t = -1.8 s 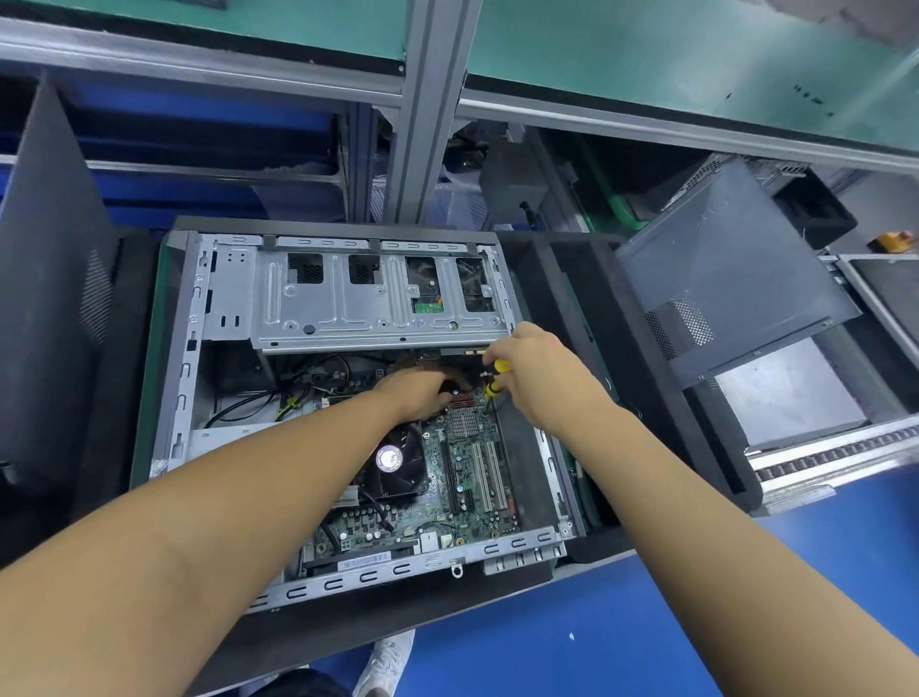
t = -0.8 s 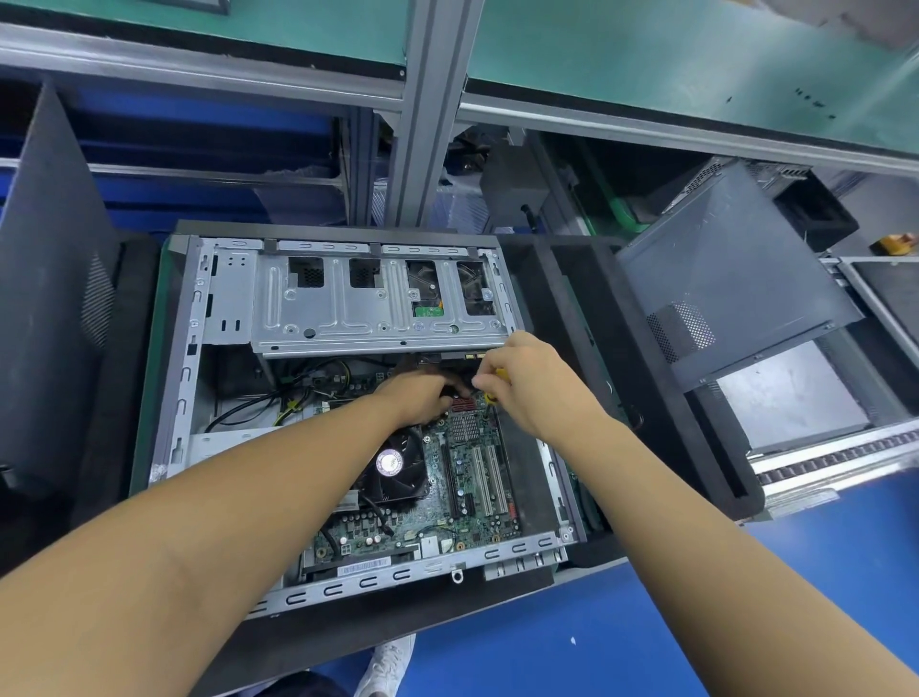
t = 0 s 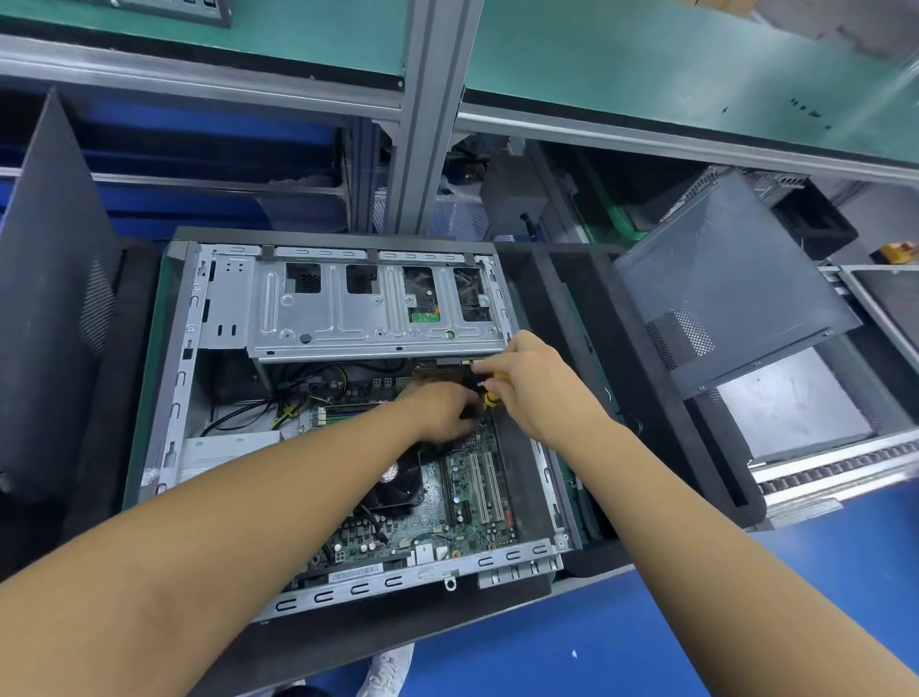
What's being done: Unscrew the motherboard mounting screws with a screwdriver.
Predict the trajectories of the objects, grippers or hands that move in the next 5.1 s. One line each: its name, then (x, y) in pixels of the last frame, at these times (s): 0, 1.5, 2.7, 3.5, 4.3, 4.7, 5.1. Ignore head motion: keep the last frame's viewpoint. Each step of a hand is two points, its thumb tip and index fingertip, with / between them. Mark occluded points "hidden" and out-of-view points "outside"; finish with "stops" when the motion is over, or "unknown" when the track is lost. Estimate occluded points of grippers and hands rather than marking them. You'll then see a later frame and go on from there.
right hand: (489, 378)/(476, 368) (491, 389)/(485, 385) (487, 389)/(508, 378) (485, 376)/(524, 368) (497, 387)/(498, 376) (497, 383)/(498, 378) (503, 394)/(490, 393)

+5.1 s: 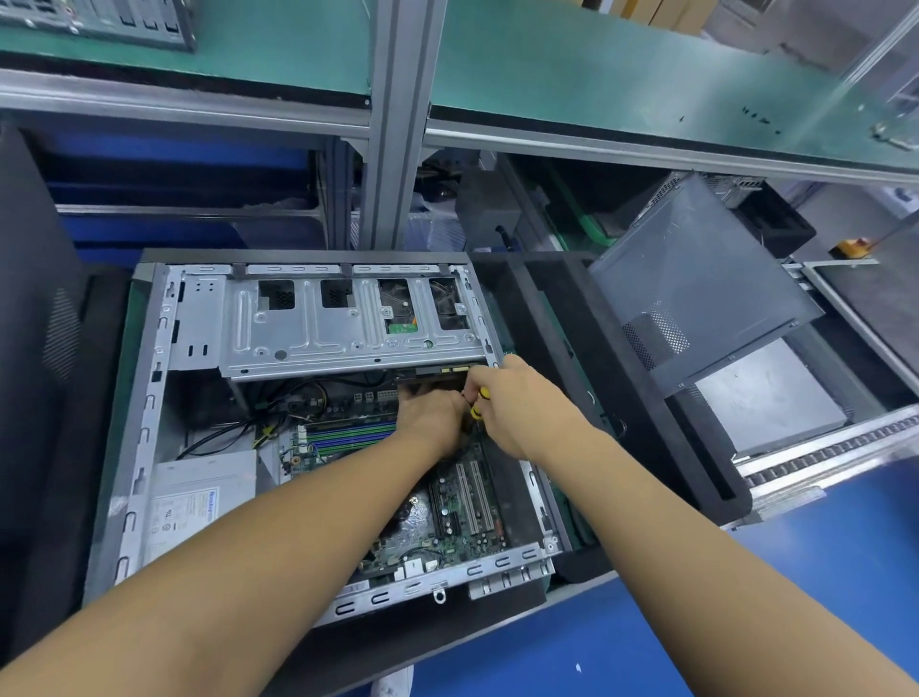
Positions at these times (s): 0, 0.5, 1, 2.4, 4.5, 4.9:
yellow-handled screwdriver: (478, 407) (480, 412) (474, 400) (486, 384) (672, 416) (660, 357)
left hand: (465, 430)/(461, 418) (466, 422)/(464, 417) (451, 415)/(454, 421) (456, 434)/(451, 423) (575, 461)/(574, 466) (585, 399)/(609, 418)
right hand: (484, 399)/(471, 399) (469, 389)/(498, 384) (476, 402)/(464, 389) (492, 359)/(506, 359) (684, 432)/(675, 422) (663, 368)/(655, 380)

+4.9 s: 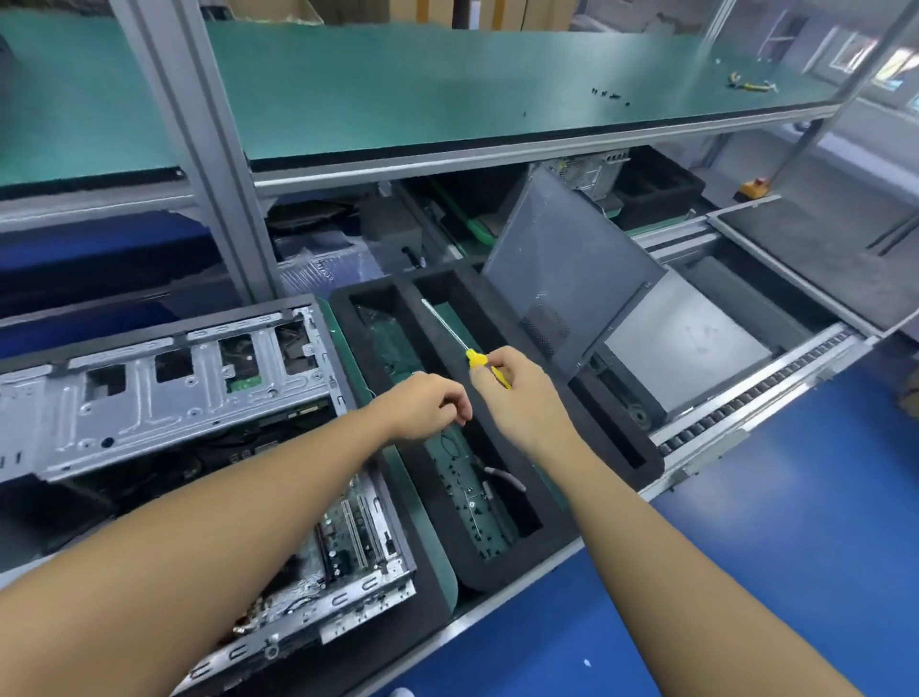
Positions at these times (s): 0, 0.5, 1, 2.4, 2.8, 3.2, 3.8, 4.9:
yellow-handled screwdriver: (474, 356) (296, 364) (252, 405) (240, 472) (225, 484) (180, 488) (218, 432) (262, 366)
left hand: (442, 409)/(463, 423) (285, 413)/(293, 426) (165, 510)/(180, 480) (108, 507)/(105, 514) (100, 501)/(96, 517) (106, 535)/(97, 542) (153, 515)/(155, 522) (137, 513)/(132, 510)
right hand: (477, 367)/(476, 379) (306, 372)/(329, 392) (264, 409)/(275, 426) (249, 480)/(272, 481) (242, 489)/(240, 479) (215, 489)/(212, 476) (262, 432)/(268, 424) (291, 384)/(279, 363)

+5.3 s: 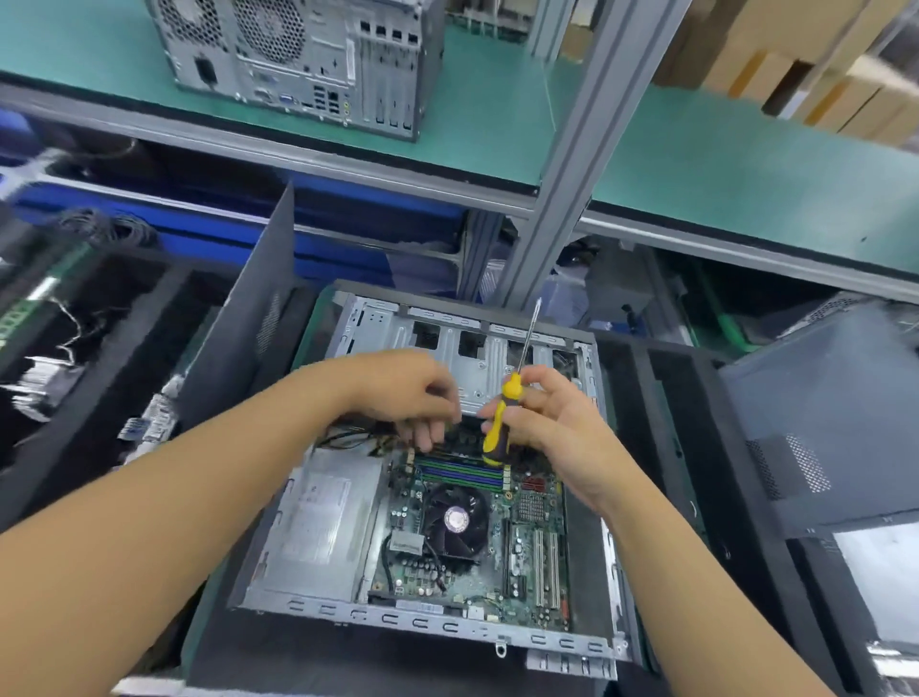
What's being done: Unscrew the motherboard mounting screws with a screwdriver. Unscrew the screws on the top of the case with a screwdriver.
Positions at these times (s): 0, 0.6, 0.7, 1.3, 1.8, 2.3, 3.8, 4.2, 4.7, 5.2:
yellow-handled screwdriver: (513, 385) (673, 415) (673, 457) (594, 538) (610, 542) hidden hidden hidden hidden hidden
left hand: (452, 410)/(453, 423) (586, 449)/(567, 470) (601, 456)/(595, 471) (604, 459)/(615, 470) (574, 456)/(590, 464) (431, 440)/(453, 439) outside outside outside outside
right hand: (503, 410)/(507, 387) (661, 427)/(652, 424) (660, 461)/(656, 464) (583, 533)/(598, 532) (637, 477)/(641, 507) (454, 456)/(466, 477) outside outside outside outside

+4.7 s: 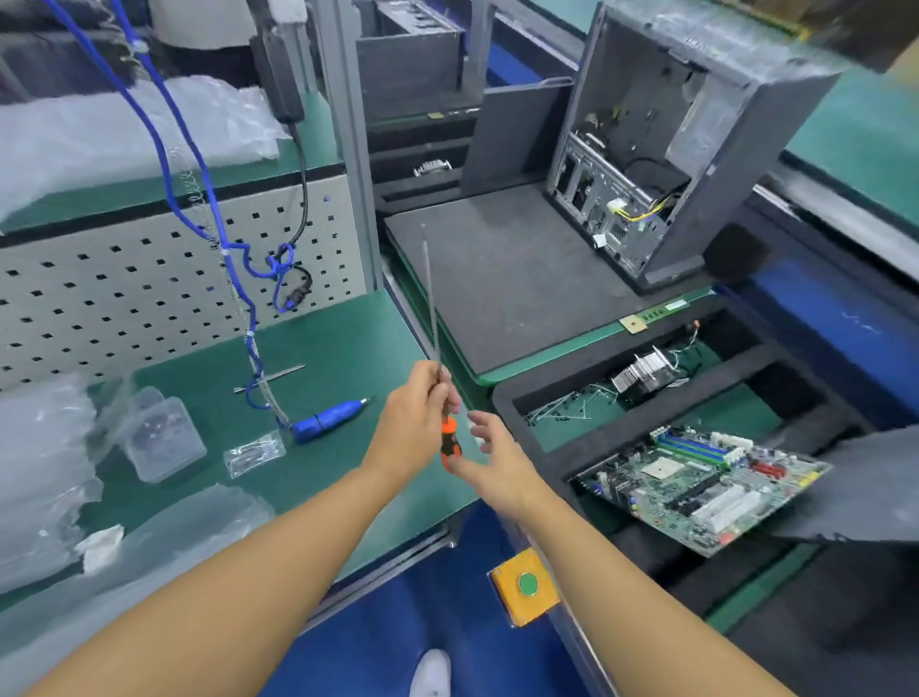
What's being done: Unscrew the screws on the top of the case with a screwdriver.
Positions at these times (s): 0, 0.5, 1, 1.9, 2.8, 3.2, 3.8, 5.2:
long orange-handled screwdriver: (438, 359) (766, 436) hidden outside outside outside outside outside
left hand: (435, 387)/(448, 387) (692, 403)/(694, 392) outside outside outside outside outside outside
right hand: (450, 457)/(464, 420) (805, 478)/(831, 469) unknown

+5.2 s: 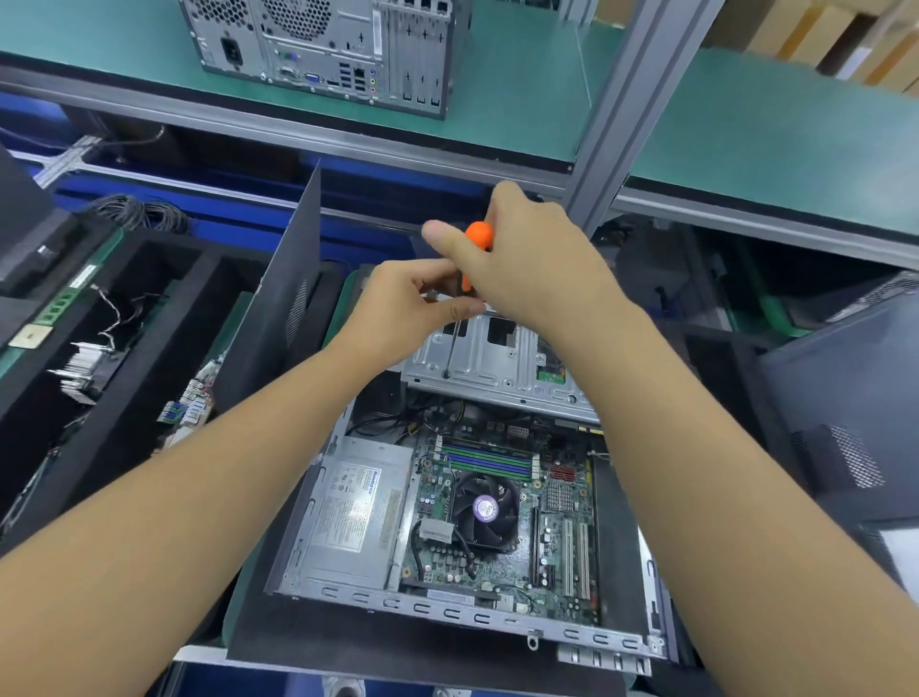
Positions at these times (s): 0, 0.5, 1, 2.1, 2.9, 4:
left hand: (480, 304)/(482, 293) (472, 306)/(485, 283) (481, 309)/(488, 284) (479, 309)/(470, 279) (492, 327)/(480, 292) (479, 314)/(473, 290)
right hand: (432, 224)/(493, 231) (472, 263)/(448, 245) (464, 243)/(468, 236) (436, 217)/(489, 228) (447, 239)/(477, 247) (425, 231)/(475, 235)

